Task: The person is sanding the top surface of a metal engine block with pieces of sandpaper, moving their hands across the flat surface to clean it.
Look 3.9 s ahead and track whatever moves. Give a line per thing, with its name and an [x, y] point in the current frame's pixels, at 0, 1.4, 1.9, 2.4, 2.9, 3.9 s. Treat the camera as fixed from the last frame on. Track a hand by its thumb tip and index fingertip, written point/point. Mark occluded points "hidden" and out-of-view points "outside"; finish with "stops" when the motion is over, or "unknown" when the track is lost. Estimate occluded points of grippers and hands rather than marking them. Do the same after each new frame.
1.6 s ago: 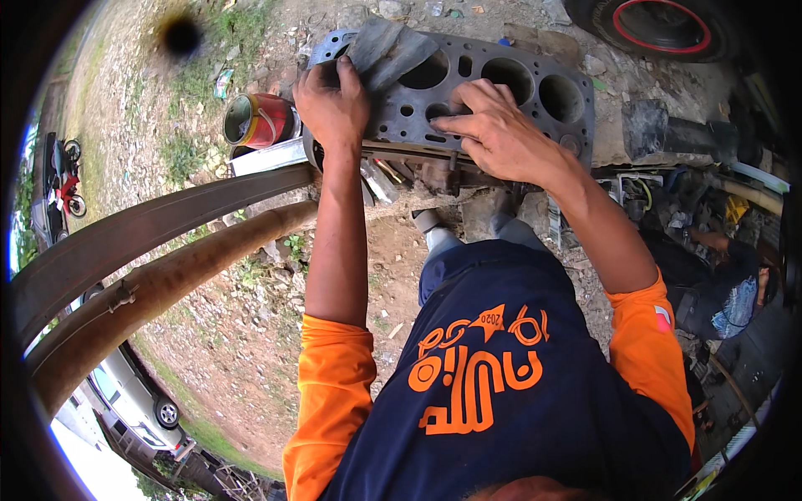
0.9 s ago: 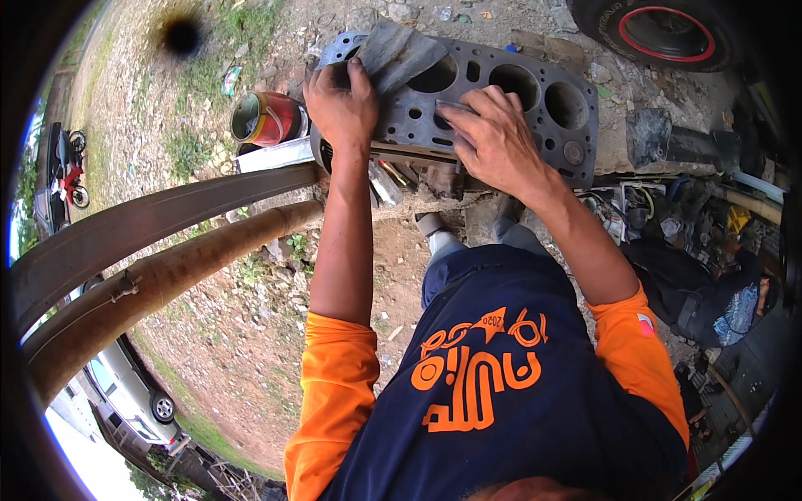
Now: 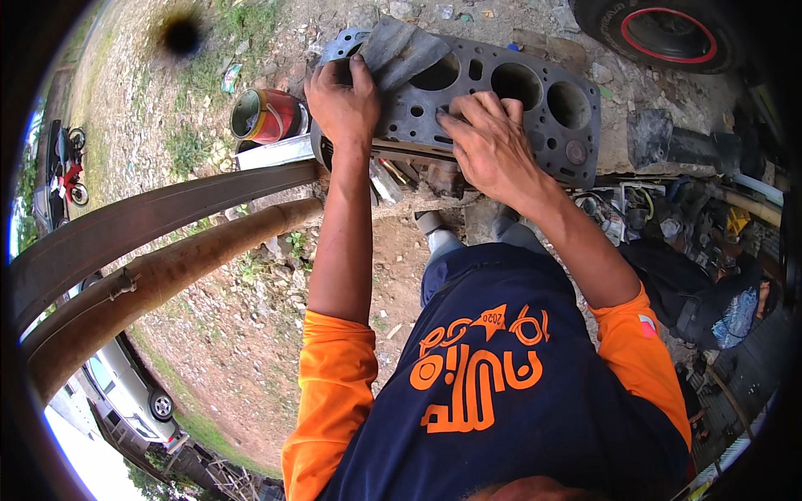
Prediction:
small piece of blue-gray sandpaper: [444, 114] [440, 118] [440, 116] [442, 114] [448, 111] [441, 131]

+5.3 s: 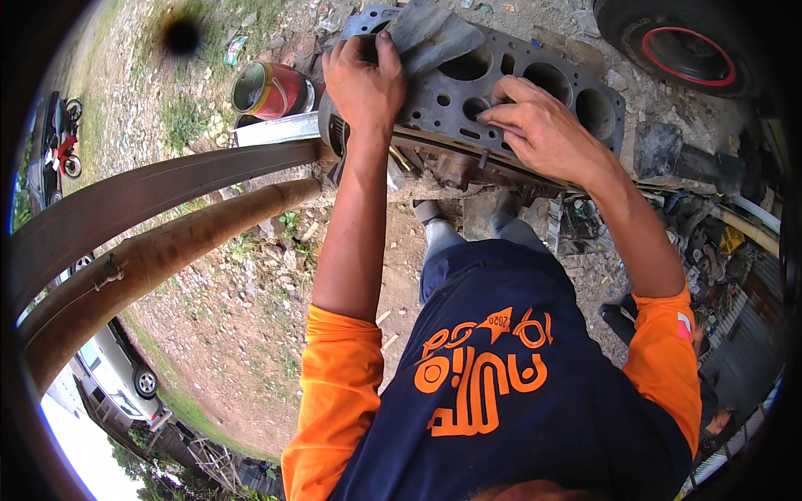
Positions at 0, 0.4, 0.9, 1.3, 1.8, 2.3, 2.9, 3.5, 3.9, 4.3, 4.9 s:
small piece of blue-gray sandpaper: [493, 105] [493, 107] [500, 105] [493, 103] [493, 110] [495, 111] [484, 103] [486, 92] [487, 95] [485, 91] [492, 90]
right hand: [502, 128]/[485, 115] [513, 133]/[491, 114] [508, 148]/[493, 116] [506, 132]/[490, 121] [496, 131]/[481, 118] [493, 128]/[480, 120] [484, 127]/[472, 118] [480, 124]/[470, 115] [478, 125]/[469, 116] [474, 120]/[467, 111] [480, 118]/[475, 102]

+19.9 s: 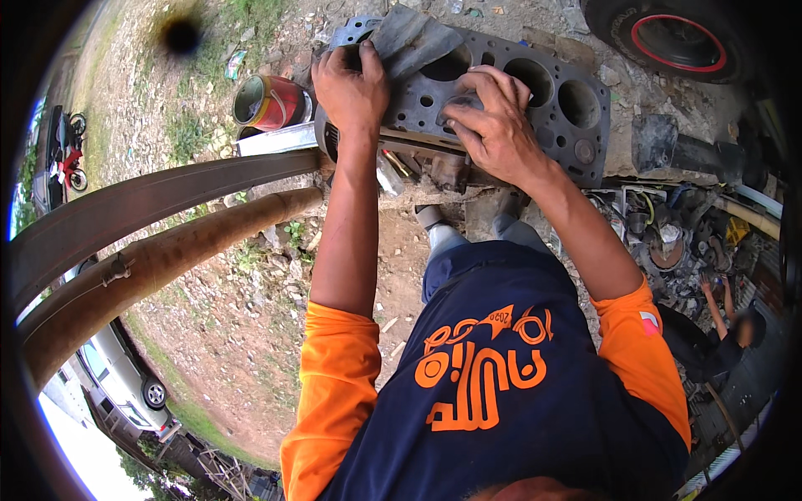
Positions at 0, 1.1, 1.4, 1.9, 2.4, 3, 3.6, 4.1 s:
small piece of blue-gray sandpaper: [459, 106] [467, 98] [473, 102] [473, 102] [476, 97] [483, 95] [488, 87] [484, 100]
right hand: [460, 122]/[452, 107] [477, 123]/[467, 113] [480, 121]/[467, 114] [484, 131]/[474, 119] [486, 129]/[473, 115] [494, 127]/[475, 112] [493, 119]/[475, 101] [492, 133]/[472, 120]

